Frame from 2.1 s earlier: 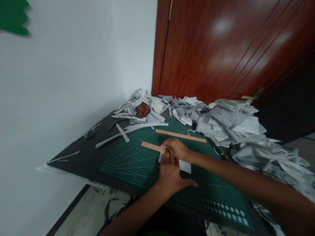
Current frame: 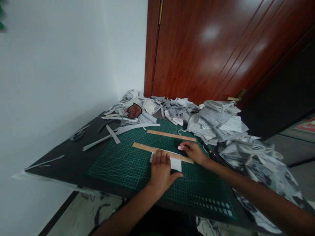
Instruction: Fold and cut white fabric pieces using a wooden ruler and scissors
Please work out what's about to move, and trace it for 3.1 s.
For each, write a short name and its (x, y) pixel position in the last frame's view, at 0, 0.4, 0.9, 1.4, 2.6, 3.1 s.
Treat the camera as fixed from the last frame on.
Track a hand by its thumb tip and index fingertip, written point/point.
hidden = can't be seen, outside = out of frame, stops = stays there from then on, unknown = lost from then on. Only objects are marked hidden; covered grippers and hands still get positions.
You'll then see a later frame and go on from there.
white fabric piece: (171, 163) (171, 163) (165, 161) (166, 157) (164, 160) (165, 160)
wooden ruler: (162, 153) (162, 152) (161, 150) (174, 133) (178, 137) (178, 137)
black scissors: (212, 153) (212, 153) (212, 153) (212, 153) (214, 159) (214, 166)
left hand: (183, 175)/(168, 155) (181, 174)/(169, 155) (184, 180)/(176, 165) (178, 173)/(174, 175) (178, 187)/(173, 174) (179, 189)/(173, 175)
right hand: (181, 146)/(179, 148) (179, 144)/(178, 142) (183, 159)/(185, 158) (191, 144)/(190, 144) (218, 171)/(214, 166) (213, 175)/(218, 172)

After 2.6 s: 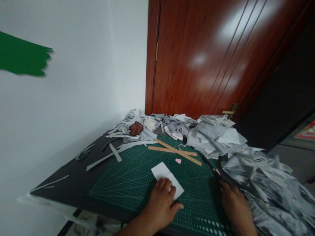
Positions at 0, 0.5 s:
black scissors: (217, 174) (218, 181)
right hand: (225, 189)/(221, 183) (220, 193)/(226, 189)

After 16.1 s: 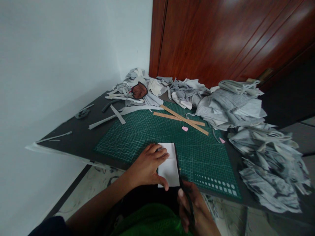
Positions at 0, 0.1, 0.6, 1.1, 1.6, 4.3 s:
white fabric piece: (169, 165) (169, 165) (168, 165) (169, 165) (169, 165) (162, 161)
black scissors: (181, 176) (180, 176) (180, 176) (181, 176) (181, 176) (194, 201)
left hand: (172, 191)/(171, 159) (172, 191)/(171, 159) (172, 191)/(171, 158) (172, 190)/(171, 158) (172, 190)/(171, 159) (169, 189)/(176, 170)
right hand: (179, 189)/(178, 184) (179, 189)/(178, 184) (181, 189)/(178, 184) (180, 189)/(178, 185) (181, 187)/(179, 184) outside/(191, 213)

